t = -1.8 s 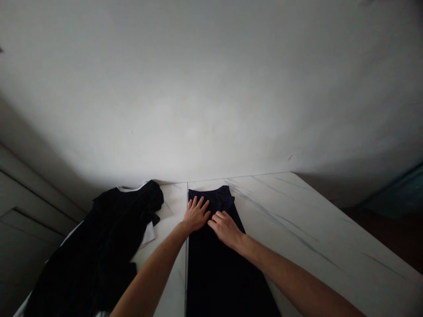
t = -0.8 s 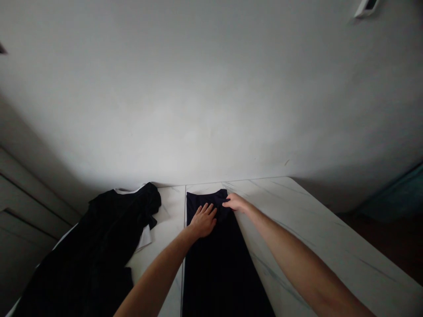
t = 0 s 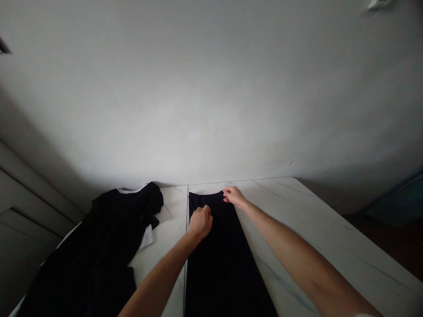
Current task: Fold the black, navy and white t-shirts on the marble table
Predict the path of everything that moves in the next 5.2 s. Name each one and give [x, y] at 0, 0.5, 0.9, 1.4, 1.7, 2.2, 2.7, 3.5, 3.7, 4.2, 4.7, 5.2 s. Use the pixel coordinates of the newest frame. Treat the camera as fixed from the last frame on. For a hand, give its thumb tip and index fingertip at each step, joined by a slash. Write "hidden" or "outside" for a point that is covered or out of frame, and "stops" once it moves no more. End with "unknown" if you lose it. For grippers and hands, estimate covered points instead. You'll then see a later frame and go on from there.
navy t-shirt: [218, 254] [217, 253] [217, 253] [218, 243] [219, 239] [218, 238] [216, 240] [217, 240] [217, 243] [217, 242] [216, 243] [216, 247]
left hand: [207, 215]/[211, 215] [219, 229]/[220, 221] [222, 229]/[218, 229] [223, 231]/[224, 221] [220, 232]/[224, 221] [213, 214]/[213, 206] [189, 192]/[189, 194] [213, 197]/[209, 200] [213, 201]/[210, 199] [210, 204]/[210, 203] [208, 203]/[207, 200] [225, 214]/[226, 204]
right hand: [222, 192]/[221, 193] [231, 197]/[227, 197] [234, 199]/[229, 198] [229, 190]/[223, 190] [228, 189]/[225, 191] [226, 188]/[225, 190] [223, 190]/[225, 191] [230, 200]/[226, 195] [226, 226]/[224, 214] [219, 222]/[215, 221] [225, 222]/[214, 217] [243, 253]/[233, 235]

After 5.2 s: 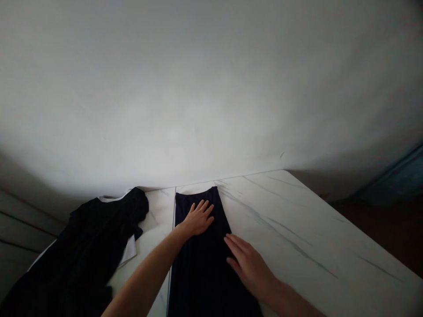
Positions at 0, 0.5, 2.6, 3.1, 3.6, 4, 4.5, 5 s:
navy t-shirt: [204, 254] [205, 277] [209, 256] [209, 256] [207, 261] [206, 260] [204, 241] [203, 238]
left hand: [213, 217]/[215, 205] [201, 231]/[202, 216] unknown
right hand: [232, 258]/[222, 239] outside/[244, 292] [175, 205]/[178, 202] [174, 201]/[175, 199] [216, 208]/[211, 202] [221, 206]/[216, 199] [219, 197]/[212, 194] [218, 197]/[212, 194]

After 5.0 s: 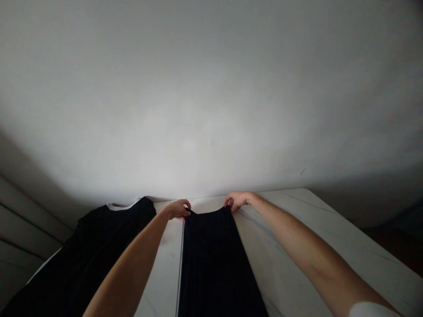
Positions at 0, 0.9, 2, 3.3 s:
navy t-shirt: [215, 262] [220, 295] outside outside
left hand: [191, 215]/[191, 210] [179, 262]/[185, 248] [176, 302]/[185, 275] outside
right hand: [232, 214]/[225, 209] [240, 249]/[231, 232] [201, 264]/[207, 268] outside

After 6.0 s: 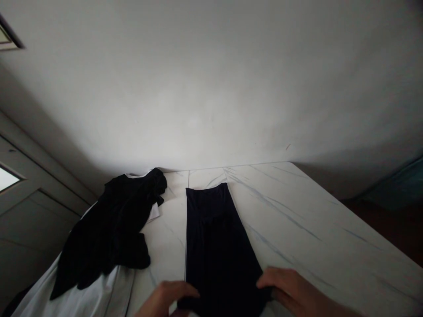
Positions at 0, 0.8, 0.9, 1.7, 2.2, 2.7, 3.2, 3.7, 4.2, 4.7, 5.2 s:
navy t-shirt: [215, 247] [212, 212] [212, 212] [211, 211] [211, 210] [211, 207] [211, 208] [214, 225] [213, 222] [215, 227] [215, 229]
left hand: [186, 286]/[196, 274] [193, 186]/[192, 188] [194, 186]/[192, 187] [195, 184]/[191, 181] [193, 184]/[192, 182] [187, 193]/[188, 189] [192, 222]/[190, 229] [184, 246]/[184, 249] [215, 226]/[213, 211] [206, 208]/[202, 197] [203, 204]/[200, 193]
right hand: [265, 273]/[253, 269] [220, 185]/[217, 181] [220, 184]/[217, 179] [220, 181]/[221, 176] [221, 181]/[221, 176] [231, 186]/[231, 187] [237, 219]/[239, 223] [247, 236]/[249, 242] [216, 231]/[214, 213] [214, 208]/[217, 193] [214, 203]/[215, 189]

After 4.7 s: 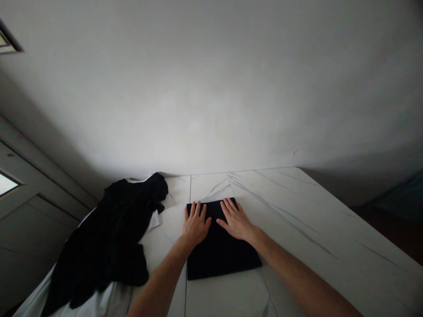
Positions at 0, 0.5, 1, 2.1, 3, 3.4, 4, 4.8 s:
navy t-shirt: [219, 240] [219, 241] [219, 241] [218, 238] [340, 259] [299, 215] [290, 191] [288, 189]
left hand: [208, 218]/[205, 205] [206, 213]/[203, 200] [213, 222]/[211, 207] [193, 209]/[190, 206] [300, 217]/[297, 199] [270, 185]/[265, 178] [264, 168]/[256, 166] [262, 171]/[254, 168]
right hand: [217, 218]/[220, 201] [217, 212]/[218, 197] [217, 220]/[215, 203] [225, 204]/[228, 200] [366, 223]/[356, 211] [305, 186]/[302, 181] [294, 166]/[295, 164] [299, 173]/[300, 176]

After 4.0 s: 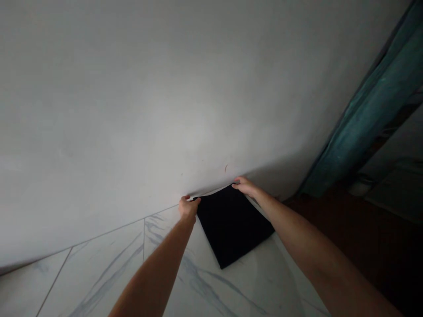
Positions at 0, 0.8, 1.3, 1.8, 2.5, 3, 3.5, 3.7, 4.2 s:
navy t-shirt: [231, 222] [230, 219] [234, 215] [234, 214] [225, 215] stops
right hand: [231, 185]/[232, 183] [236, 195]/[238, 198] [248, 195]/[251, 200] [259, 203]/[260, 206] [230, 199]/[230, 187] [225, 210]/[225, 194] [215, 247]/[208, 227] outside/[131, 304] outside

